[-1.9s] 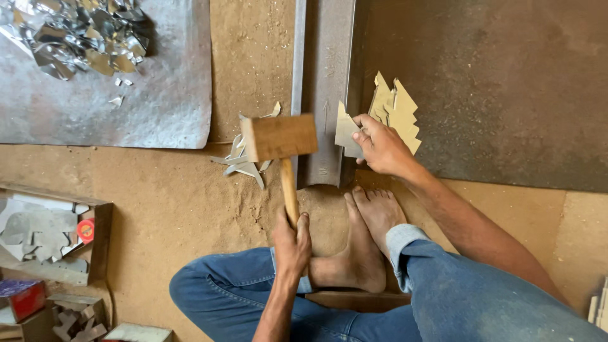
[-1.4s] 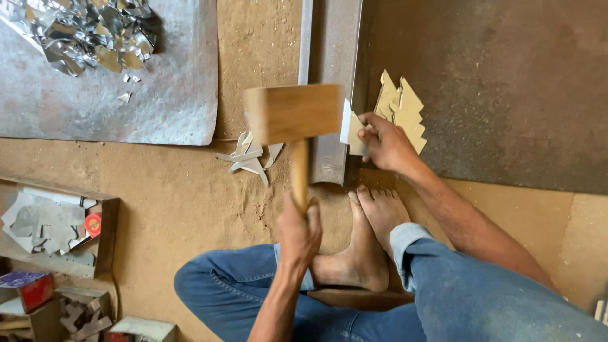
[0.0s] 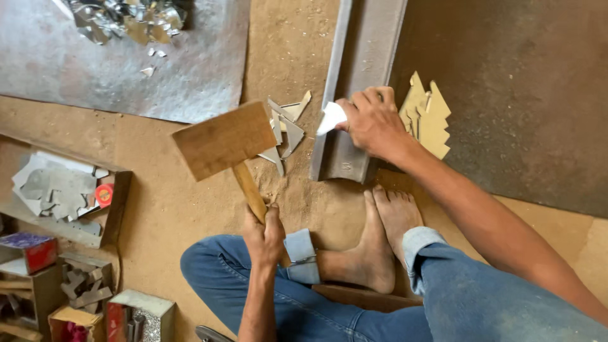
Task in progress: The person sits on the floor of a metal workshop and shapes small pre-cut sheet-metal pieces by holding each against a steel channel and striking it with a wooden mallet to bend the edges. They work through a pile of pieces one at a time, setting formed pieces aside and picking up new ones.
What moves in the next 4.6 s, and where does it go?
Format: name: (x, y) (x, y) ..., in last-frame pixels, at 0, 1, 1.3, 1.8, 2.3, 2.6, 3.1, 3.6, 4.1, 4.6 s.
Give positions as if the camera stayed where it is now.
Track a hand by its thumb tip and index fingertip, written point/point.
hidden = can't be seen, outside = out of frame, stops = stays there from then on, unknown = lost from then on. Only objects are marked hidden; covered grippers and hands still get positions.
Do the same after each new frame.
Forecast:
wooden mallet: (229, 149) (251, 149) (327, 147) (325, 128) (289, 111) (89, 257) (335, 124) (215, 134) (292, 119) (261, 151)
triangular sheet-metal piece: (332, 118) (320, 130) hidden hidden hidden hidden hidden hidden hidden hidden
triangular sheet-metal piece: hidden hidden (382, 119) (380, 121) (382, 120) (375, 125) (378, 123) (326, 116) (331, 112) (308, 127)
left hand: (272, 210)/(269, 207) (284, 211)/(277, 207) (321, 202)/(311, 193) (323, 187)/(316, 189) (306, 194)/(302, 186) (269, 218)/(258, 218) (310, 191)/(306, 187) (268, 201)/(266, 198) (303, 186)/(294, 181) (293, 211)/(284, 205)
right hand: (340, 127)/(350, 110) (332, 129)/(325, 119) (399, 109)/(393, 102) (401, 112)/(393, 107) (401, 112)/(399, 102) (384, 116)/(391, 114) (382, 117)/(388, 117) (340, 123)/(341, 115) (353, 128)/(353, 121) (328, 140)/(320, 121)

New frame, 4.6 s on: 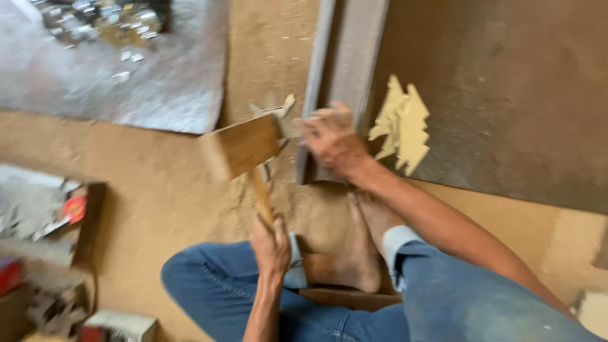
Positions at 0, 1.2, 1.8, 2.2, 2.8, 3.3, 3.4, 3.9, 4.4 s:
wooden mallet: (244, 154) (229, 143) (191, 206) (316, 131) (222, 150) (245, 130) (219, 138) (226, 149) (94, 275)
triangular sheet-metal piece: hidden (362, 129) (361, 130) (363, 134) (322, 117) (315, 123) (314, 124) (278, 137) hidden
left hand: (278, 213)/(269, 208) (292, 219)/(286, 208) (298, 213)/(289, 209) (308, 200)/(304, 199) (266, 211)/(263, 210) (272, 190)/(266, 188) (267, 188)/(260, 187) (269, 214)/(262, 208) (275, 222)/(260, 220)
right hand: (312, 141)/(303, 122) (368, 134)/(367, 123) (369, 135)/(367, 125) (366, 135)/(364, 146) (337, 125)/(343, 116) (327, 124)/(334, 114) (327, 126)/(334, 114) (316, 132)/(309, 123) (383, 114)/(379, 107)

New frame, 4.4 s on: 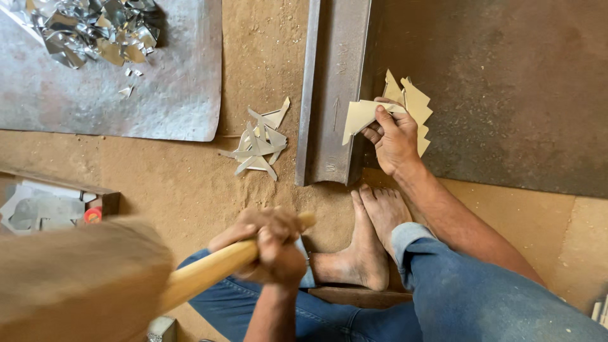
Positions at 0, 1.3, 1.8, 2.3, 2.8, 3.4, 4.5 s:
wooden mallet: (100, 285) (205, 150) (194, 151) (258, 145) (201, 174) (302, 142) (224, 139)
triangular sheet-metal piece: (361, 116) (354, 121) (310, 121) (311, 117) (257, 148) hidden hidden
triangular sheet-metal piece: hidden hidden hidden hidden hidden (411, 106) (358, 126)
left hand: (271, 226)/(256, 225) (293, 186)/(285, 187) (259, 212)/(254, 209) (287, 197)/(274, 189) (268, 227)/(258, 226) (317, 217)/(306, 206) (298, 209)/(295, 203)
right hand: (380, 109)/(376, 102) (362, 113)/(369, 110) (332, 125)/(330, 114) (335, 130)/(335, 125) (318, 122)/(315, 100) (423, 104)/(403, 104) (364, 129)/(362, 124)

